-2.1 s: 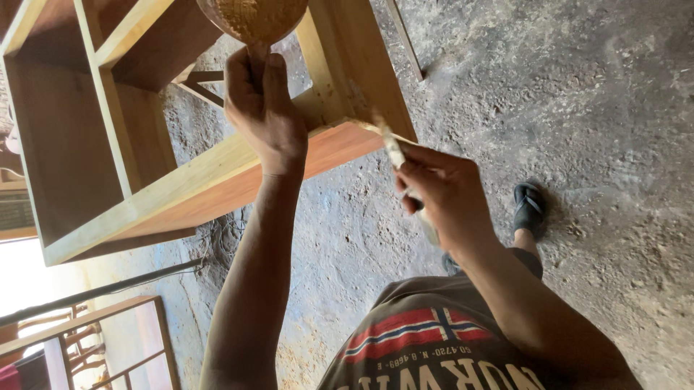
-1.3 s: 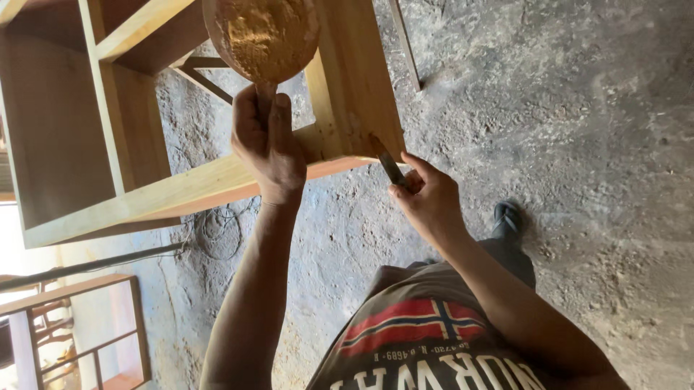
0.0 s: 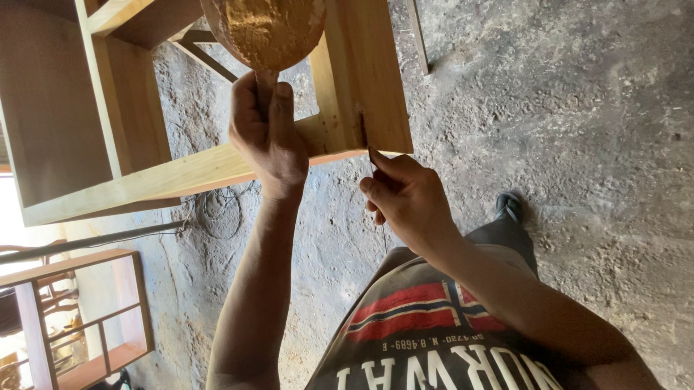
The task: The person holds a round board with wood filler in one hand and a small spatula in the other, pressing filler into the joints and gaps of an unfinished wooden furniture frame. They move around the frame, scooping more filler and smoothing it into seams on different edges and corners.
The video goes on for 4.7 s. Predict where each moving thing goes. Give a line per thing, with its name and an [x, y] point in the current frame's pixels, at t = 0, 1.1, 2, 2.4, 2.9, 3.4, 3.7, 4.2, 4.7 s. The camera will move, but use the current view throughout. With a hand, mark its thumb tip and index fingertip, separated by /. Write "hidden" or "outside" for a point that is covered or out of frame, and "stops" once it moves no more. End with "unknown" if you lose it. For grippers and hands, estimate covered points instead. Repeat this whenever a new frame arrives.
small metal spatula: [370, 153] [372, 162] [396, 136] [381, 146] [387, 97] [372, 150] [374, 151] [386, 158] [374, 145]
right hand: [364, 184]/[362, 156] [382, 186]/[380, 157] [397, 149]/[394, 125] [374, 145]/[368, 126] [383, 98]/[375, 87] [378, 177]/[375, 145] [380, 175]/[375, 148] [391, 177]/[384, 153] [377, 170]/[368, 148]

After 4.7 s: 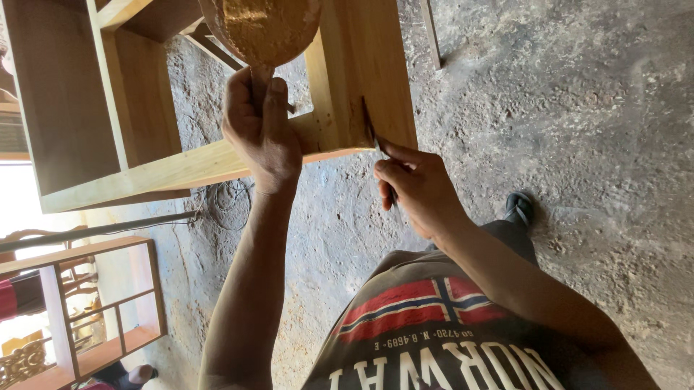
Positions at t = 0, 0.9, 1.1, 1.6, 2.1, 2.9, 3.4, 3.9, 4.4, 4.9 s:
round filler board with handle: [260, 24] [259, 26] [259, 32] [258, 31] [259, 33] [262, 37] [268, 52] [287, 208] [298, 226] [342, 216]
small metal spatula: [375, 141] [386, 157] [391, 147] [356, 156] [372, 153] [399, 164] [396, 173] [543, 238] [480, 158] [410, 39]
left hand: [274, 80]/[272, 75] [271, 80]/[269, 76] [273, 82]/[269, 76] [272, 80]/[269, 76] [270, 76]/[267, 74] [268, 73]/[265, 69] [272, 56]/[269, 57] [297, 251]/[294, 242] [316, 263]/[313, 259] [383, 228]/[383, 230]
right hand: [378, 166]/[370, 143] [389, 178]/[378, 150] [394, 172]/[385, 146] [361, 199]/[354, 160] [379, 182]/[373, 153] [403, 182]/[389, 161] [390, 185]/[376, 176] [542, 251]/[542, 231] [494, 173]/[493, 166] [423, 32]/[416, 29]

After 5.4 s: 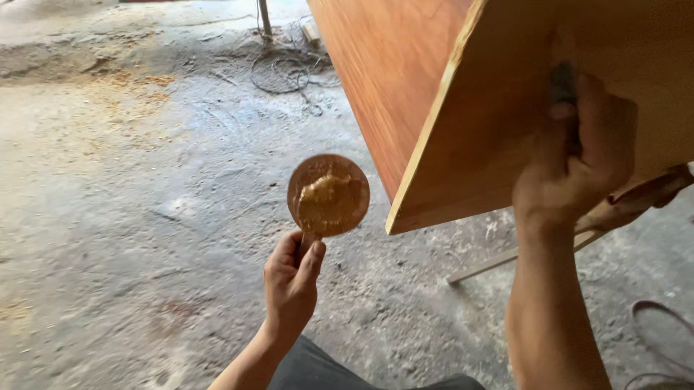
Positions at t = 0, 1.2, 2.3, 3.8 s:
round filler board with handle: [327, 196] [332, 247] [328, 259] [328, 262]
small metal spatula: [564, 81] [582, 38] [503, 55] [489, 77]
left hand: [317, 244]/[317, 241] [320, 280]/[319, 276] stops
right hand: [572, 104]/[568, 79] [595, 54]/[595, 23] [477, 86]/[501, 50] [474, 104]/[489, 69]

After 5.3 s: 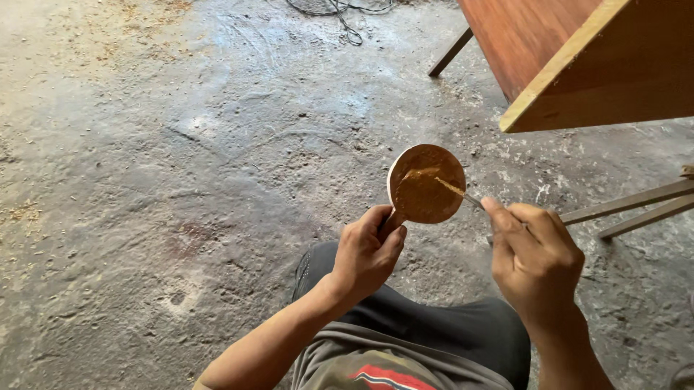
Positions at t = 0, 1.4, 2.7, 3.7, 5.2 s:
round filler board with handle: [426, 184] [431, 152] [415, 156] [411, 160] [434, 164]
small metal spatula: [473, 200] outside outside outside outside
left hand: [401, 226]/[397, 215] [405, 198]/[403, 185] [390, 199]/[388, 190] [386, 202]/[385, 195] [406, 204]/[405, 198]
right hand: [500, 219]/[488, 201] outside outside outside outside

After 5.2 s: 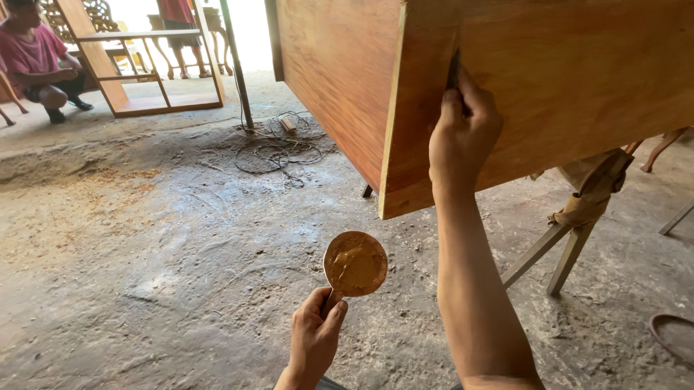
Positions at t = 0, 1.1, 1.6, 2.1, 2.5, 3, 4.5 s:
round filler board with handle: [356, 264] [350, 260] [360, 257] [351, 260] [345, 259] [341, 259] [354, 258]
small metal spatula: [454, 67] [425, 43] [384, 74] [440, 42] [458, 26] [478, 33] outside
left hand: [342, 302]/[342, 298] [340, 290]/[337, 286] [349, 287]/[346, 285] [341, 290]/[338, 287] [337, 289]/[334, 286] [333, 290]/[332, 287] [344, 294]/[343, 289]
right hand: [452, 84]/[452, 53] [412, 77]/[421, 48] [400, 99]/[396, 77] [451, 68]/[445, 30] [464, 52]/[463, 12] [482, 55]/[487, 15] [467, 7]/outside

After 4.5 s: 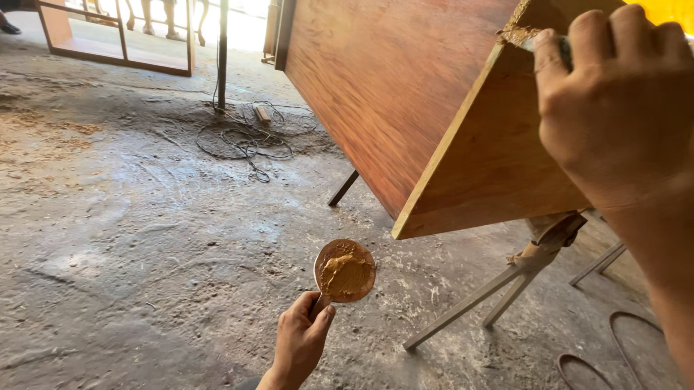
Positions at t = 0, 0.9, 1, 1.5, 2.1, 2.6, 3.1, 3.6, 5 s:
round filler board with handle: [345, 271] [352, 274] [352, 274] [337, 274] [330, 277] [345, 275] [340, 275] [333, 279] [318, 280]
small metal spatula: [531, 41] [512, 32] [517, 38] [545, 67] [555, 69] [531, 77] [537, 92] [498, 74] [514, 97]
left hand: [330, 307]/[327, 301] [335, 311]/[333, 307] [335, 310]/[333, 307] [321, 312]/[319, 308] [316, 313]/[311, 307] [330, 313]/[324, 306] [326, 309]/[323, 304] [320, 311]/[316, 307] [305, 312]/[301, 307]
right hand: [563, 66]/[568, 45] [575, 78]/[567, 75] [579, 71]/[570, 71] [575, 66]/[564, 70] [572, 89]/[567, 75] [533, 90]/[542, 65] [537, 98]/[553, 73] [484, 86]/[500, 61] [512, 104]/[519, 85]

